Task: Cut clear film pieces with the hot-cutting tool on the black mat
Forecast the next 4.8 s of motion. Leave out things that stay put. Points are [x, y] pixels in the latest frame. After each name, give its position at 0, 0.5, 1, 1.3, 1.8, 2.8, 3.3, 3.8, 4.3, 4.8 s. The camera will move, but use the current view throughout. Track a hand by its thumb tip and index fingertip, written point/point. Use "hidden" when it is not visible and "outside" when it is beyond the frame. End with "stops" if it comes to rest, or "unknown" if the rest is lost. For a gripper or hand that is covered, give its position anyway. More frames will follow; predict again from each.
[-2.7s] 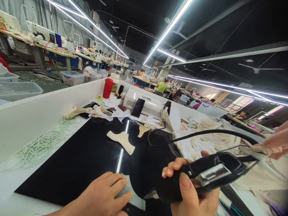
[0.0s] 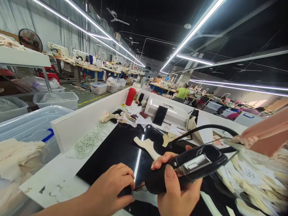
black hot-cutting tool: [184, 169] [187, 172] [187, 174] [184, 173] [190, 178] [207, 172] [201, 169] [199, 174] [193, 178] [223, 180]
clear film piece: [143, 196] [143, 199] [142, 198] [141, 198] [138, 199] [153, 197] [150, 197] [150, 199] [145, 201] [149, 189]
left hand: [128, 200]/[131, 193] [129, 199]/[131, 197] [127, 204]/[132, 202] [128, 204]/[133, 202] [125, 198]/[130, 197] [145, 210]/[156, 186] outside/[156, 186] outside/[157, 187] outside/[157, 185] [137, 194]/[136, 191]
right hand: [167, 161]/[188, 149] [167, 163]/[190, 151] [167, 165]/[188, 154] [165, 165]/[186, 153] [169, 168]/[191, 155] [188, 159]/[209, 153] [180, 159]/[203, 151] [180, 164]/[201, 154] [175, 169]/[195, 156] [200, 168]/[224, 160]

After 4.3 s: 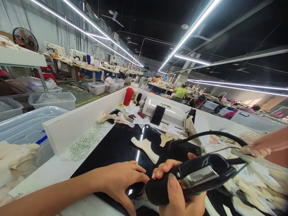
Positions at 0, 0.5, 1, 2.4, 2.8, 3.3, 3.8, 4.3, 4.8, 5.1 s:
black hot-cutting tool: [189, 178] [218, 180] [202, 173] [210, 193] [208, 195] [231, 188] [204, 183] [210, 182] [206, 188] [205, 194]
clear film piece: [142, 203] [146, 191] [142, 189] [141, 192] [141, 193] [151, 194] [149, 190] [148, 194] stops
left hand: outside/[155, 185] [134, 195]/[133, 193] [141, 201]/[148, 184] outside/[150, 189] outside/[150, 189] [142, 196]/[146, 202] [140, 199]/[146, 205] [140, 203]/[148, 205] [137, 213]/[150, 206] outside/[150, 206]
right hand: [171, 170]/[191, 156] [196, 168]/[220, 160] [183, 163]/[202, 158] [191, 180]/[211, 167] [187, 181]/[207, 168] [205, 172]/[225, 174] [184, 170]/[205, 162] [189, 169]/[205, 168] [186, 174]/[210, 163] [185, 179]/[206, 167]

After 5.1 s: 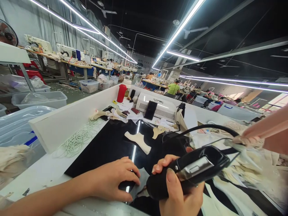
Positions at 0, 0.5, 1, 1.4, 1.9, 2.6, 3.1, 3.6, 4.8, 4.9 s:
black hot-cutting tool: [185, 172] [207, 169] [203, 171] [212, 171] [210, 170] [184, 166] [187, 157] [182, 142] [203, 150] [203, 150]
clear film piece: [141, 181] [144, 183] [144, 183] [146, 184] [147, 185] [139, 184] [140, 184] [140, 181] [140, 176] [138, 170]
left hand: [129, 204]/[142, 191] [134, 208]/[142, 193] outside/[148, 198] outside/[149, 200] [134, 208]/[146, 197] [131, 180]/[141, 174] [133, 180]/[140, 171] [136, 178]/[136, 177] [146, 182]/[141, 165] [141, 175]/[138, 160]
right hand: [169, 162]/[188, 151] [185, 158]/[207, 151] [186, 158]/[207, 155] [193, 159]/[208, 160] [195, 159]/[206, 164] [180, 160]/[194, 156] [195, 160]/[196, 150] [207, 169]/[214, 151] [156, 190]/[150, 193] [151, 182]/[146, 185]

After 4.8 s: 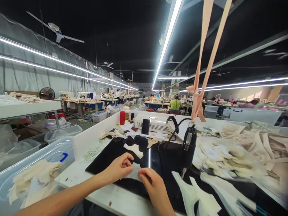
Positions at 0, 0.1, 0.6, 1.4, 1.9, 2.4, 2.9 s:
clear film piece: [135, 172] [133, 169] [136, 149] [137, 152] [137, 152] [134, 148] [134, 148]
left hand: [134, 170]/[133, 162] [132, 167]/[132, 159] [135, 144]/[135, 141] [136, 149]/[136, 145] [134, 146]/[134, 143] [145, 170]/[150, 173] [180, 211]/[183, 209]
right hand: [141, 173]/[138, 177] [138, 171]/[136, 175] [138, 149]/[136, 151] [140, 152]/[138, 154] [139, 164]/[138, 165] [197, 209]/[194, 207] [196, 209]/[190, 210]

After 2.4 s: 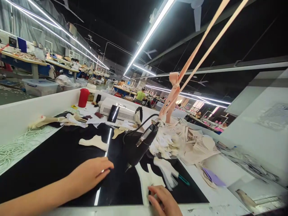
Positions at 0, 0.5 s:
left hand: [107, 169]/[112, 171] [136, 200]/[138, 196]

